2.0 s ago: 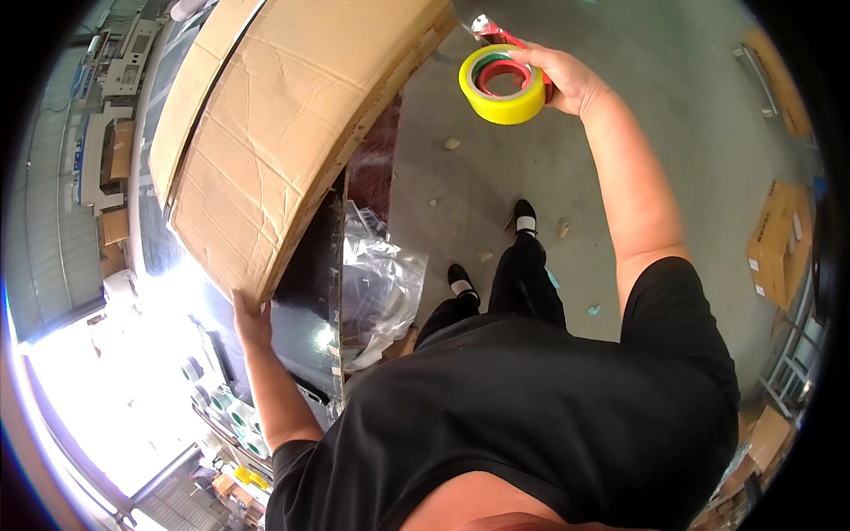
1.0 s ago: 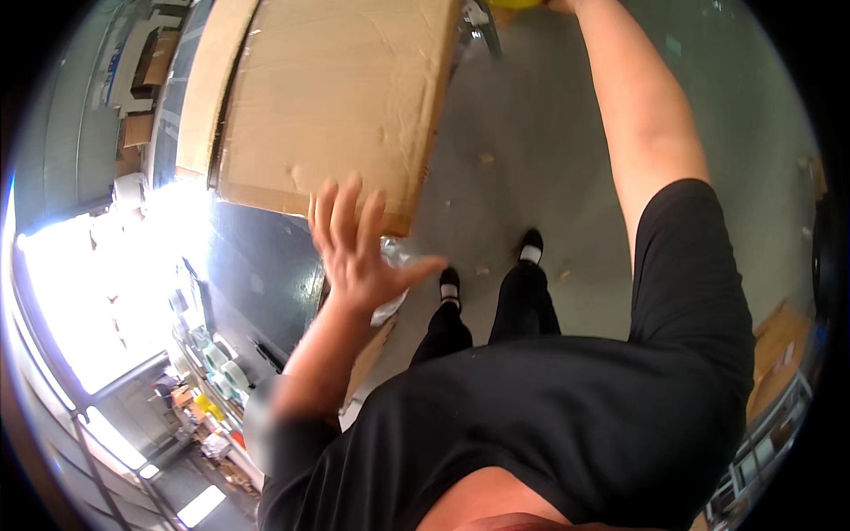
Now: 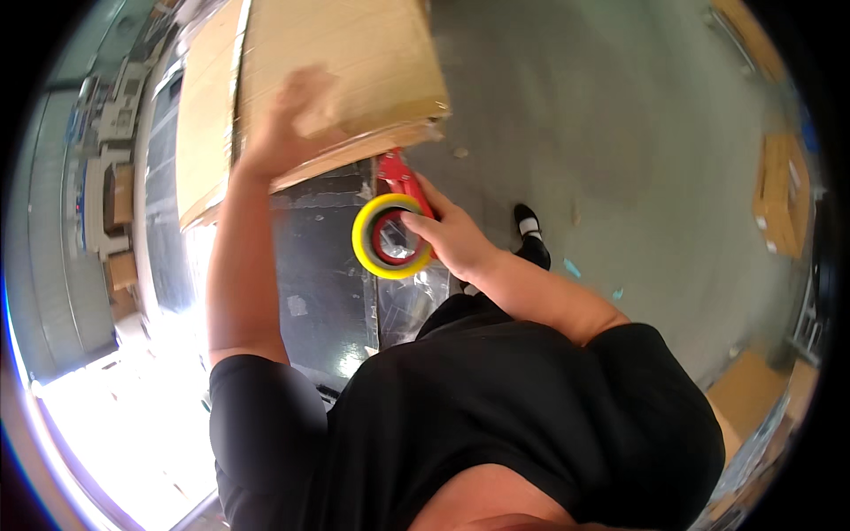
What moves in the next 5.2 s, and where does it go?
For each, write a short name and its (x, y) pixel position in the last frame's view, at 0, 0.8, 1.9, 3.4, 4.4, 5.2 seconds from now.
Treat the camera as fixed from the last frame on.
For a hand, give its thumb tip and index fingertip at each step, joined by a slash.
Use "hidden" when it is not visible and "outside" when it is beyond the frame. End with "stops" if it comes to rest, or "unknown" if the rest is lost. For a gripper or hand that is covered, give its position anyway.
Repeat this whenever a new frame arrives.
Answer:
large cardboard box: (305, 73) (321, 83) (342, 117) (312, 115) (334, 125) (370, 184)
red tape dispenser with yellow tape roll: (394, 228) (425, 188) (473, 9) (459, 280) (541, 85) (522, 35)
left hand: (320, 124)/(310, 79) (201, 206)/(205, 220) (401, 241)/(379, 197) (210, 211)/(186, 220) (309, 322)/(314, 326) (430, 259)/(362, 239)
right hand: (405, 218)/(408, 180) (434, 182)/(445, 142) outside (468, 284)/(488, 231) (556, 82)/(544, 48) (510, 0)/(482, 2)

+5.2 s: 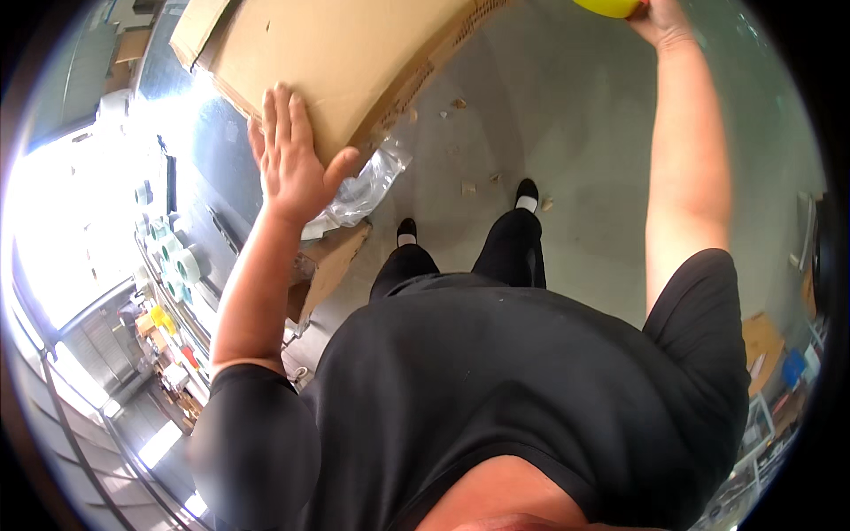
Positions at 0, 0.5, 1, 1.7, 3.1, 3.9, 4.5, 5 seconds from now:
large cardboard box: (325, 46) (295, 42) (292, 40) outside (285, 52) (321, 16) outside (232, 10)
red tape dispenser with yellow tape roll: (611, 7) (391, 217) (303, 248) (303, 255) (415, 286) (315, 228) (314, 267) (545, 255)
left hand: (349, 146)/(296, 95) (361, 101)/(344, 48) (365, 119)/(349, 60) (317, 133)/(362, 82) (361, 207)/(361, 205) (369, 169)/(394, 136) (394, 162)/(425, 130) (349, 167)/(344, 137)
right hand: outside (398, 226)/(424, 164) (303, 255)/(340, 203) (306, 251)/(287, 221) (415, 304)/(423, 271) (319, 240)/(351, 199) (310, 260)/(301, 243) (550, 264)/(547, 219)

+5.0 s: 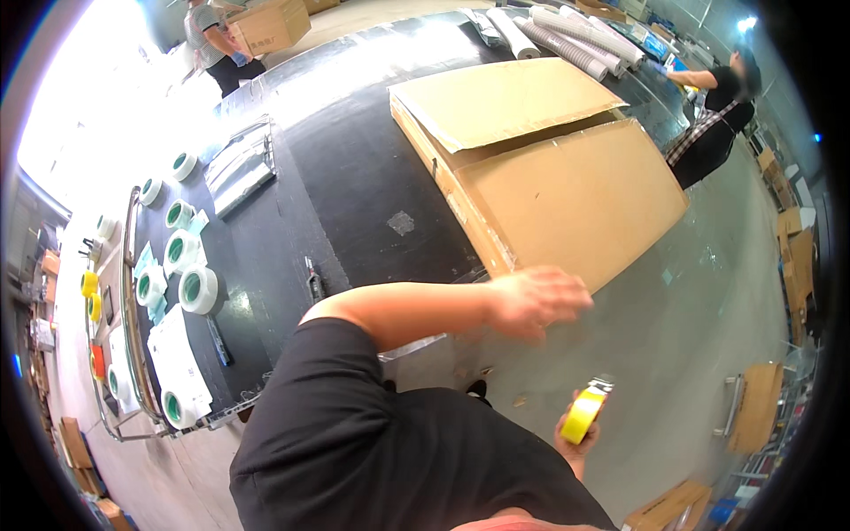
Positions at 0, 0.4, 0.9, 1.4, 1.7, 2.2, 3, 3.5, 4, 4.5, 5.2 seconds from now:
large cardboard box: (538, 166) (522, 157) (508, 144) (474, 169) (480, 163) (625, 148) (619, 251) (524, 214) (527, 170) (476, 164) (467, 162)
red tape dispenser with yellow tape roll: (584, 412) (647, 310) (657, 294) (571, 241) (609, 264) (749, 252) (705, 265) (679, 247) (615, 182) (613, 194) (614, 184)
left hand: (533, 322)/(562, 304) (373, 98)/(358, 103) (367, 108)/(379, 116) (340, 113)/(327, 109) (418, 139)/(392, 130) (596, 308)/(615, 268) (595, 421)/(601, 395) (545, 374)/(527, 357) (573, 304)/(558, 300) (433, 92)/(423, 110) (456, 112)/(435, 117)
right hand: (589, 416)/(588, 390) (642, 317)/(633, 299) (654, 306)/(645, 289) (577, 249)/(572, 237) (616, 276)/(602, 252) (747, 258)/(741, 231) (710, 278)/(699, 261) (692, 255)/(670, 244) (630, 183)/(617, 181) (628, 188)/(608, 192) (627, 174)/(600, 179)

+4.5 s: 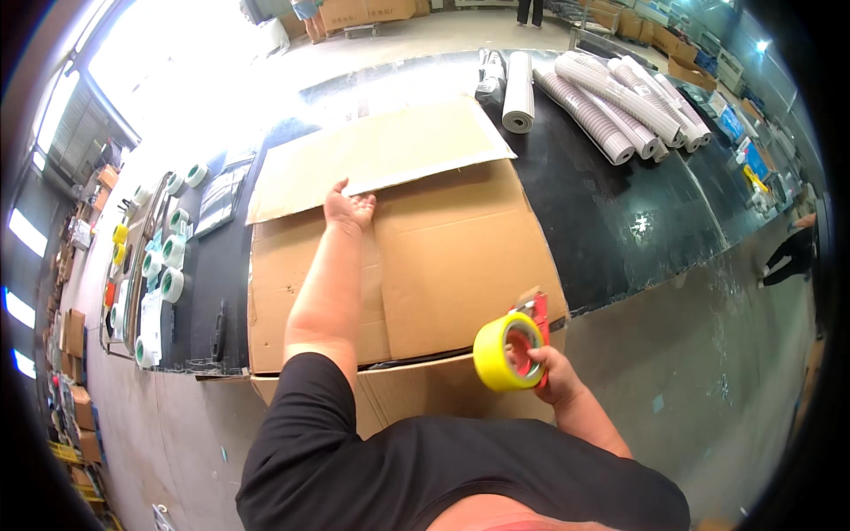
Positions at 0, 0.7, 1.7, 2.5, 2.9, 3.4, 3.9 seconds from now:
large cardboard box: (398, 252) (395, 246) (393, 260) (375, 271) (413, 243) (371, 242) (409, 238)
red tape dispenser with yellow tape roll: (513, 349) (505, 343) (658, 367) (737, 274) (639, 219) (607, 220) (607, 220)
left hand: (345, 177)/(351, 187) (384, 194)/(368, 194) (515, 199)/(507, 160) (141, 282)/(131, 245) (207, 288)/(180, 252) (232, 305)/(200, 277) (271, 288)/(228, 271)
right hand: (531, 352)/(506, 345) (522, 340)/(494, 328) (668, 340)/(673, 283) (731, 281)/(718, 255) (624, 229)/(622, 238) (553, 152)/(561, 127) (456, 224)/(439, 187)

